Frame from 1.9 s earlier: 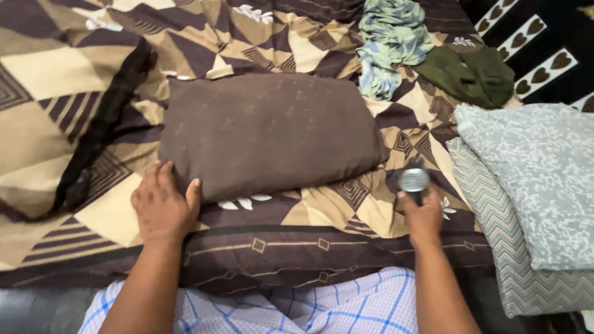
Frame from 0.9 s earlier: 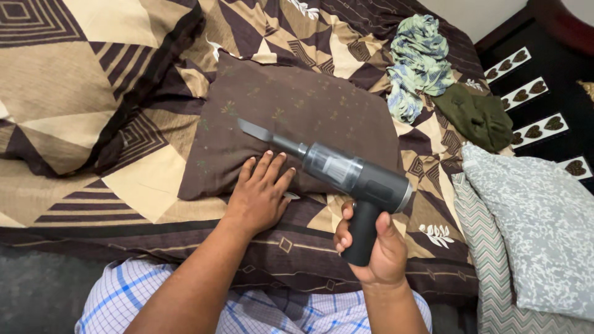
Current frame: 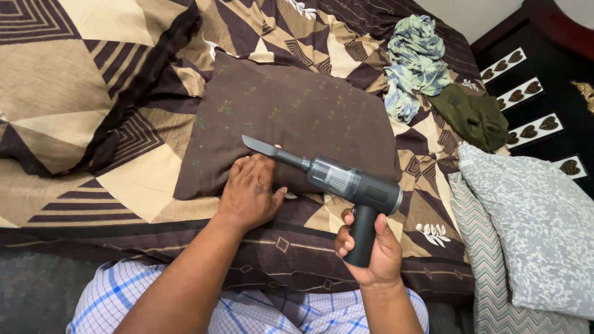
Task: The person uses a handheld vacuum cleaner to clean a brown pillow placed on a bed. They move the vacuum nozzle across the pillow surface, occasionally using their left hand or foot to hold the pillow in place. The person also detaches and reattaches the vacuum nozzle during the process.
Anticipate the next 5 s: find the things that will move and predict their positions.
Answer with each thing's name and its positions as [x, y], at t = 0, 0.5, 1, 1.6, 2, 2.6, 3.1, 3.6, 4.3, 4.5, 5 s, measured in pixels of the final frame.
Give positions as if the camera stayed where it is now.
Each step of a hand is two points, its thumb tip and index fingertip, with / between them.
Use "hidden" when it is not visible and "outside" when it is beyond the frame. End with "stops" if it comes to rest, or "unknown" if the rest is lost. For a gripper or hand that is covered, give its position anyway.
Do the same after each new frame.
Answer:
black handheld vacuum cleaner: [360, 188] [358, 187] [359, 193] [369, 192] [359, 194] [327, 203] [331, 192] stops
black crevice nozzle: [274, 151] [272, 153] [278, 161] [269, 156] [268, 157] [261, 156] [278, 171] [298, 186] [301, 195] stops
left hand: [283, 190]/[272, 151] [286, 190]/[277, 146] [267, 160]/[270, 148] [249, 147]/[255, 140] [249, 146]/[253, 141] [237, 142]/[237, 135] [261, 160]/[254, 152] [280, 177]/[275, 169] [284, 186]/[287, 182] [286, 187]/[288, 189] [283, 186]/[289, 183]
right hand: [387, 216]/[356, 212] [384, 215]/[355, 210] [383, 216]/[356, 218] [392, 218]/[368, 215] [384, 218]/[358, 217] [346, 216]/[337, 213] [300, 198]/[315, 169] [348, 181]/[322, 180] [312, 209]/[321, 192] [316, 209]/[320, 193] [346, 199]/[321, 193]

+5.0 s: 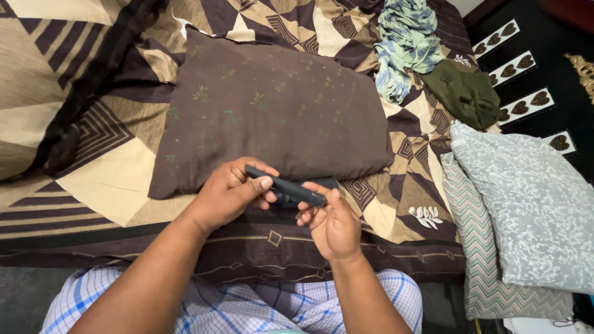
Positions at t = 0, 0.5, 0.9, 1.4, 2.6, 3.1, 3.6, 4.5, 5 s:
black handheld vacuum cleaner: [319, 185] [319, 185] [319, 185] [319, 185] [330, 182] [333, 181] [313, 192] [318, 191] [354, 191]
black crevice nozzle: [286, 186] [288, 193] [288, 188] [317, 214] hidden hidden hidden [284, 192] [275, 191]
left hand: [267, 181]/[274, 177] [269, 191]/[273, 186] [271, 198]/[275, 180] [278, 234]/[276, 219] [280, 220]/[285, 187] [263, 194]/[279, 187] [266, 190]/[260, 186] [278, 203]/[281, 189] [273, 203]/[272, 183]
right hand: [335, 192]/[309, 187] [322, 196]/[309, 191] [320, 199]/[318, 184] [349, 191]/[342, 188] [329, 216]/[350, 201] [327, 214]/[345, 202] [361, 199]/[357, 187] [321, 222]/[332, 207] [356, 217]/[354, 213]

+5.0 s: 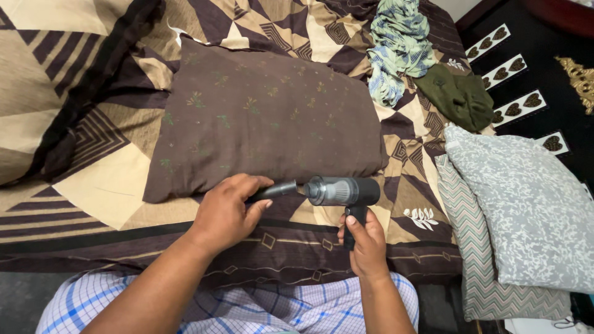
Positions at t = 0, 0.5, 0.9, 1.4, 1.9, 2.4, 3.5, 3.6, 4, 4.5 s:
black handheld vacuum cleaner: [349, 191] [350, 192] [346, 194] [340, 196] [337, 194] [339, 194] [353, 193] [353, 192] [358, 192] [358, 195]
black crevice nozzle: [271, 191] [273, 192] [274, 192] [274, 197] [274, 195] [274, 195] [271, 157] [272, 165] [275, 172] [279, 179]
left hand: [269, 203]/[268, 183] [268, 204]/[270, 185] [266, 204]/[270, 185] [269, 207]/[272, 189] [269, 206]/[271, 189] [270, 205]/[273, 187] [256, 174]/[243, 136] [257, 174]/[247, 140] [251, 174]/[250, 159] [253, 179]/[252, 170]
right hand: [351, 217]/[349, 213] [346, 217]/[349, 211] [343, 219]/[348, 208] [339, 221]/[345, 213] [336, 221]/[343, 214] [337, 222]/[344, 211] [368, 228]/[354, 211] [372, 224]/[350, 214] [384, 218]/[360, 217] [383, 219]/[361, 218]

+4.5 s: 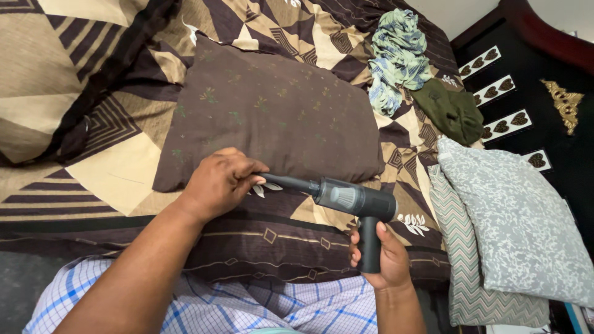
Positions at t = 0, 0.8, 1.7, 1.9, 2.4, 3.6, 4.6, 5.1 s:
black handheld vacuum cleaner: [361, 200] [361, 209] [357, 185] [332, 171] [299, 103] [267, 89] [342, 149] [311, 107]
black crevice nozzle: [286, 182] [284, 191] [284, 138] [271, 126] [246, 75] [196, 70] [288, 111] [261, 74]
left hand: [262, 180]/[261, 172] [257, 185]/[259, 187] [259, 187]/[262, 156] [257, 182]/[262, 154] [256, 178]/[263, 151] [258, 177]/[263, 153] [270, 183]/[268, 153] [266, 176]/[264, 148]
right hand: [383, 224]/[363, 223] [382, 235]/[357, 221] [361, 219]/[358, 198] [332, 203]/[343, 180] [299, 129]/[306, 114] [278, 118]/[278, 104] [353, 186]/[345, 160] [322, 136]/[312, 123]

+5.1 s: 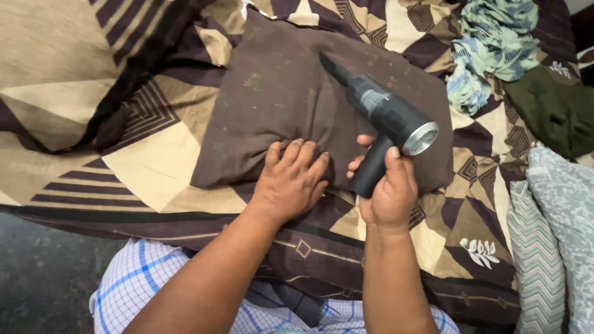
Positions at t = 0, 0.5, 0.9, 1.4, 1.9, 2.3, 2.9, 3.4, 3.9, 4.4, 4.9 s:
black handheld vacuum cleaner: [390, 113] [477, 186] [431, 168] [454, 160] [403, 186] [375, 149] [395, 181] [349, 93] [357, 200] [342, 222] [392, 221]
black crevice nozzle: [335, 69] [379, 124] [349, 121] [373, 92] [321, 132] [301, 111] [324, 113] [298, 51] [270, 138] [241, 178] [349, 133]
left hand: [324, 185]/[326, 154] [331, 190]/[330, 159] [330, 188]/[329, 157] [330, 187]/[328, 155] [328, 188]/[329, 158] [327, 183]/[328, 154] [327, 189]/[327, 159] [325, 187]/[326, 156] [326, 186]/[326, 167] stops
right hand: [399, 152]/[388, 131] [563, 261]/[474, 208] [488, 221]/[424, 181] [506, 219]/[447, 172] [460, 244]/[397, 193] [420, 199]/[374, 152] [449, 240]/[415, 159] [380, 123]/[361, 86] [412, 254]/[373, 174] [410, 260]/[347, 198] [415, 292]/[411, 204]

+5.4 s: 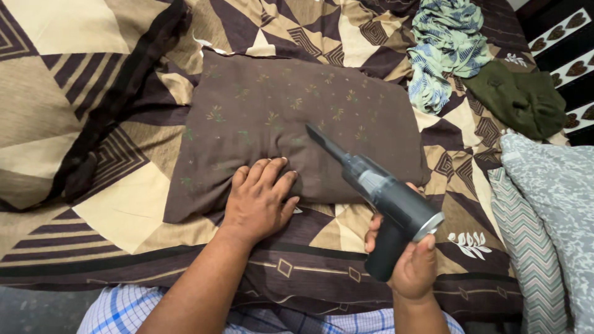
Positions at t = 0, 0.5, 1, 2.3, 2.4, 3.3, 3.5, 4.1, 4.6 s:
black handheld vacuum cleaner: [392, 199] [394, 255] [364, 209] [383, 171] [371, 169] [394, 175] [399, 165] [408, 157] [443, 193]
black crevice nozzle: [327, 144] [336, 183] [321, 155] [317, 132] [310, 137] [347, 131] [365, 125] [375, 123] [388, 148]
left hand: [295, 200]/[292, 172] [294, 200]/[291, 172] [292, 197]/[290, 171] [296, 188]/[300, 158] stops
right hand: [435, 241]/[405, 187] [430, 310]/[410, 234] [393, 254]/[379, 195] [427, 192]/[382, 152] [415, 188]/[368, 153] [434, 207]/[399, 160] [430, 196]/[405, 155] [435, 185]/[420, 153] [486, 235]/[458, 185]

